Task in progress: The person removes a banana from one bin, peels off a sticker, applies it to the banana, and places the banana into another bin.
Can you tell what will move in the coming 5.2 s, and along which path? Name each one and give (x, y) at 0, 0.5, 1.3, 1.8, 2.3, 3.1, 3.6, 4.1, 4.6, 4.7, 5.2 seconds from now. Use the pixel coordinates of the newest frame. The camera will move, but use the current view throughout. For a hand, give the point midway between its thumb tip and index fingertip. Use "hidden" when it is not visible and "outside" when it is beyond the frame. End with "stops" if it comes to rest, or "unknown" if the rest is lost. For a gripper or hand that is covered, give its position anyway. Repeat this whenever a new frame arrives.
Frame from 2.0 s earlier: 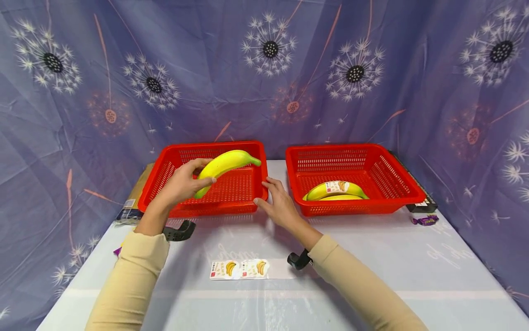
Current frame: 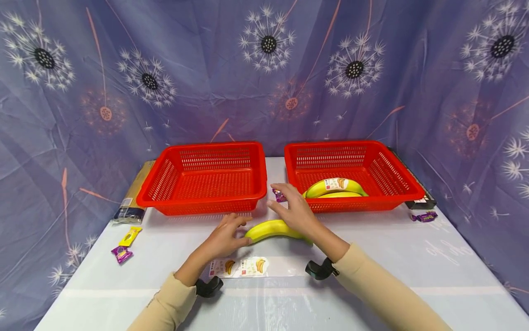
white sticker with banana picture: (254, 267) (254, 267) (254, 267) (253, 267) (253, 269) (253, 269) (257, 261) (267, 246) (275, 229) (275, 226) (277, 224)
left hand: (251, 233) (233, 262) (235, 274) (235, 275) (234, 275) (234, 275) (235, 274) (259, 251) (266, 235) (266, 232) (264, 229)
right hand: (268, 196) (273, 250) (258, 268) (258, 271) (260, 265) (259, 272) (264, 263) (275, 249) (284, 231) (284, 229) (284, 226)

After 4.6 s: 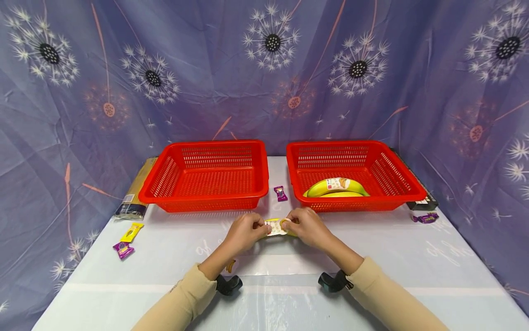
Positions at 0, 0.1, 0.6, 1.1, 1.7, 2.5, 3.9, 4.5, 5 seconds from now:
left hand: (267, 233) (268, 231) (266, 228) (265, 227) (267, 225) (281, 230) (277, 232) (270, 236) (257, 234)
right hand: (285, 230) (286, 227) (285, 225) (287, 225) (288, 224) (296, 231) (287, 232) (292, 236) (292, 231)

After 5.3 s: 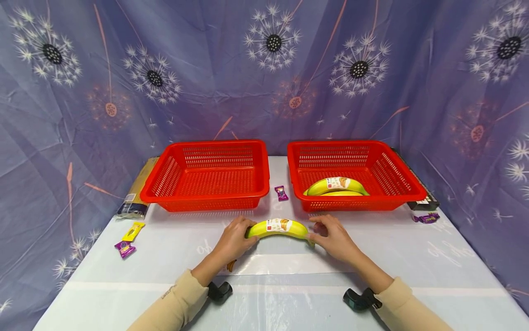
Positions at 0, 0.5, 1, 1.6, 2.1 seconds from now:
yellow banana with green tips: (279, 227) (280, 226) (280, 226) (303, 192) (336, 173)
white sticker with banana picture: (279, 225) (279, 224) (278, 224) (299, 190) (332, 170)
left hand: (257, 234) (257, 235) (256, 235) (275, 203) (310, 180)
right hand: (309, 230) (348, 206) (359, 202) stops

